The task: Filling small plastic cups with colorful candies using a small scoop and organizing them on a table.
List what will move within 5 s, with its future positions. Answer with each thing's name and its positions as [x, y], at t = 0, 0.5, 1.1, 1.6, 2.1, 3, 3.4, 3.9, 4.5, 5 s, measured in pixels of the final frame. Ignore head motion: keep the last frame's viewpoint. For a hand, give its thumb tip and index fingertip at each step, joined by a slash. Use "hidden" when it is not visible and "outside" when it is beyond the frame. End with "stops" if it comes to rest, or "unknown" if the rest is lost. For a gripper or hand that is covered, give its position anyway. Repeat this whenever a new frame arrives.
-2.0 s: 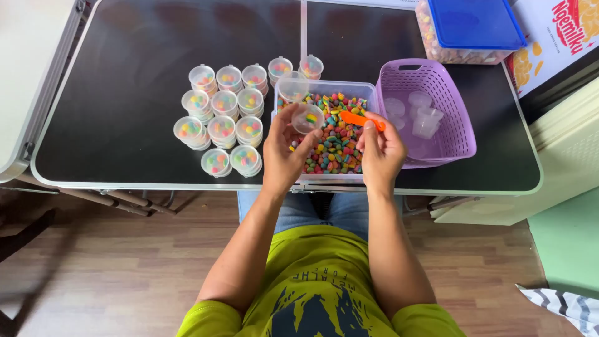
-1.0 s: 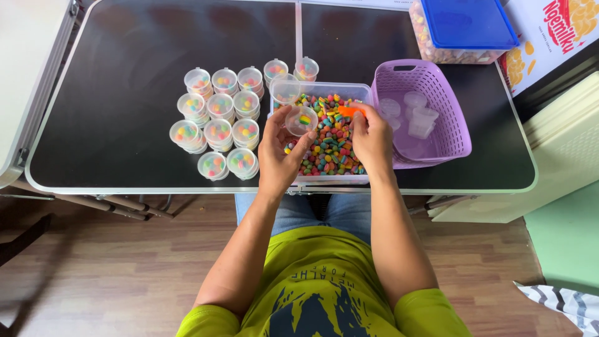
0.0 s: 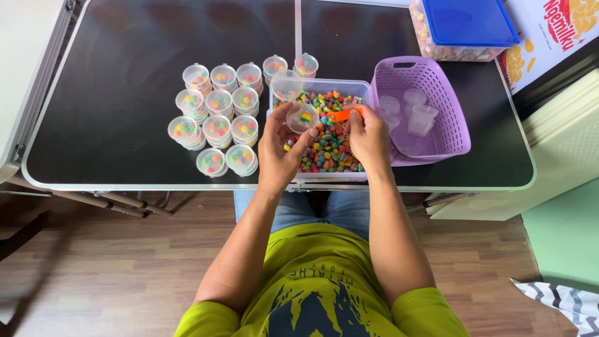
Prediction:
small clear plastic cup with hinged lid: [302, 118] [302, 118] [303, 119] [304, 119] [305, 119] [305, 120] [305, 120] [305, 120] [315, 128] [315, 131]
small orange plastic scoop: [347, 115] [347, 115] [339, 116] [345, 124] [344, 123] [344, 128] [339, 128] [338, 123] [357, 119] [346, 123]
left hand: [317, 132]/[290, 103] [317, 132]/[290, 104] [318, 133]/[291, 104] [319, 133]/[291, 104] [319, 134]/[292, 104] [320, 135]/[294, 104] [320, 135]/[293, 105] [319, 135]/[292, 105] [329, 143]/[309, 113] [334, 145]/[314, 112]
right hand: [355, 113]/[344, 110] [356, 113]/[345, 110] [349, 113]/[338, 110] [352, 114]/[344, 115] [354, 115]/[346, 118] [354, 121]/[343, 124] [353, 118]/[342, 121] [349, 118]/[338, 119] [375, 114]/[364, 111] [363, 118]/[352, 116]

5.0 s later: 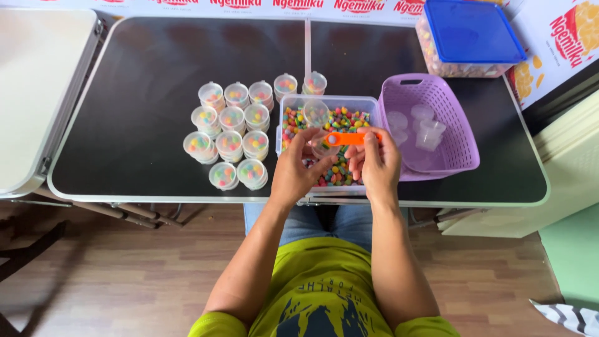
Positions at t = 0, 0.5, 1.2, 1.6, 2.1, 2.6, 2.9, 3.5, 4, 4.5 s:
small clear plastic cup with hinged lid: [323, 146] [325, 145] [323, 144] [320, 138] [318, 137] [320, 138] [321, 138] [319, 138] [314, 134] [311, 133]
small orange plastic scoop: [353, 139] [353, 141] [347, 143] [369, 134] [366, 137] [362, 133] [362, 133] [351, 126] [345, 128] [348, 135]
left hand: [341, 160]/[322, 128] [342, 158]/[324, 126] [338, 155]/[321, 127] [331, 152]/[311, 125] [330, 151]/[308, 123] [331, 153]/[309, 122] [331, 153]/[310, 122] [330, 153]/[311, 122] [327, 149]/[305, 119] [323, 145]/[299, 115]
right hand: [370, 134]/[359, 131] [371, 137]/[359, 134] [363, 141]/[353, 137] [389, 138]/[381, 130] [372, 135]/[368, 132] [368, 136]/[362, 128] [363, 134]/[359, 127] [359, 126]/[350, 120] [355, 128]/[346, 123] [357, 128]/[349, 128]

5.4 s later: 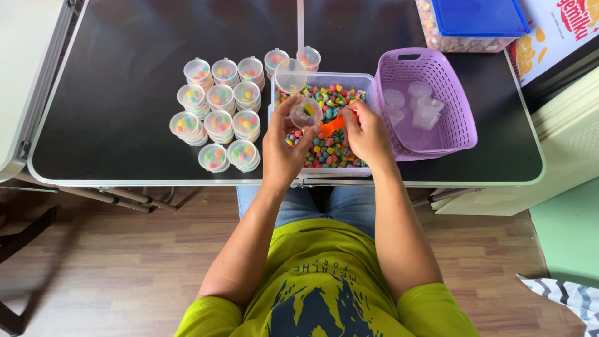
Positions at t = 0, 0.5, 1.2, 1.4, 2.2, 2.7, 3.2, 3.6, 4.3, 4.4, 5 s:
small clear plastic cup with hinged lid: [305, 112] [306, 113] [306, 112] [306, 112] [317, 122] [322, 125] stops
small orange plastic scoop: [338, 123] [339, 122] [337, 125] [338, 123] [358, 112] [353, 118] [349, 119] [347, 120] stops
left hand: [320, 127]/[296, 95] [320, 129]/[296, 97] [320, 128]/[296, 97] [320, 128]/[296, 97] [328, 138]/[310, 105] [334, 140]/[318, 108] stops
right hand: [346, 111]/[339, 114] [349, 111]/[339, 116] [345, 114]/[335, 120] [346, 113]/[337, 116] [375, 107]/[365, 104] [368, 111]/[359, 108] [364, 112]/[354, 109] [362, 113]/[351, 112] [359, 112]/[349, 110] stops

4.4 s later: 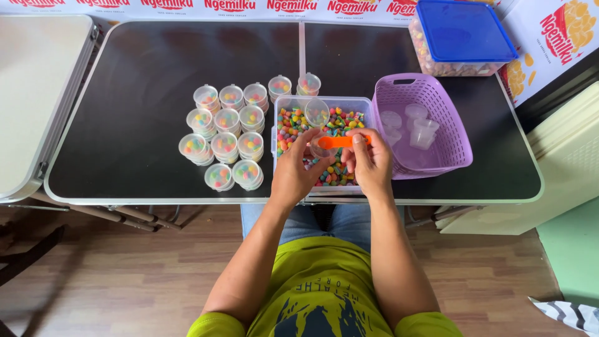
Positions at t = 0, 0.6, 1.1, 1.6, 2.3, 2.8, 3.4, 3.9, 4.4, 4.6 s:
small clear plastic cup with hinged lid: [323, 146] [322, 146] [322, 147] [321, 144] [309, 138] stops
small orange plastic scoop: [343, 141] [342, 143] [341, 145] [351, 137] [366, 124] [360, 103] [348, 106] [349, 107] [352, 105] [351, 110]
left hand: [337, 159]/[321, 129] [336, 160]/[321, 130] [336, 162]/[320, 132] [332, 158]/[315, 129] [321, 153]/[298, 124] [322, 156]/[302, 125] stops
right hand: [357, 136]/[347, 135] [354, 139]/[344, 137] [351, 143]/[342, 140] [367, 138]/[358, 130] [377, 129]/[373, 121] [366, 102]/[357, 99] [352, 103]/[343, 105] [353, 101]/[347, 107] stops

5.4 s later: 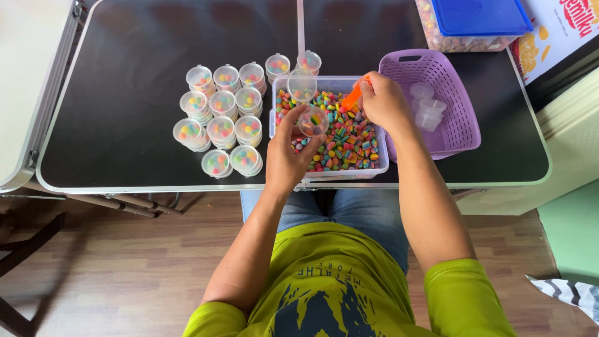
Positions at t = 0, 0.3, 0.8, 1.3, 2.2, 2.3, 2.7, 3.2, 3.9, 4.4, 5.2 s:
small orange plastic scoop: [354, 95] [353, 98] [357, 100] [362, 115] [346, 120] [344, 121] [342, 122] [341, 122] [376, 107] [384, 105] [372, 92]
left hand: [323, 138]/[304, 105] [323, 138]/[304, 106] [323, 138]/[303, 106] [329, 139]/[311, 107] [331, 143]/[317, 108] [330, 143]/[317, 109] [330, 144]/[317, 110] [330, 143]/[317, 110] [328, 141]/[314, 106] stops
right hand: [364, 83]/[357, 88] [365, 88]/[354, 95] [372, 91]/[361, 92] [377, 108]/[368, 105] [362, 116]/[352, 111] [361, 117]/[351, 111] [358, 118]/[348, 113] [354, 120]/[344, 116] [386, 115]/[387, 102] [388, 114]/[394, 101] [370, 88]/[368, 89]

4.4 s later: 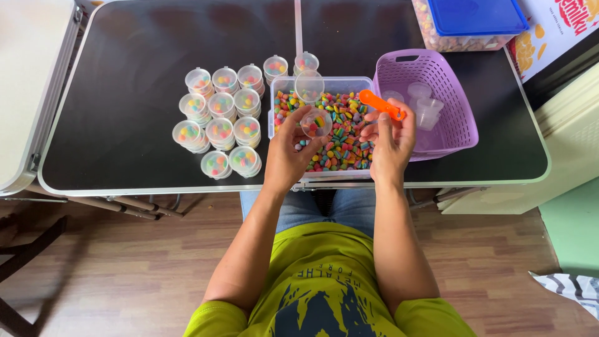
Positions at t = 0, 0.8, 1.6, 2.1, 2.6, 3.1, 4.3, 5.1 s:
small orange plastic scoop: [382, 105] [370, 92] [353, 97] [350, 100] [347, 100] [355, 92] [330, 114] [328, 119]
right hand: [386, 114]/[392, 100] [368, 88]/[366, 89] [359, 90]/[355, 95] [352, 96]/[351, 101] [356, 90]/[350, 93] [370, 86]/[361, 86] [345, 108]/[335, 108] [344, 112]/[333, 111]

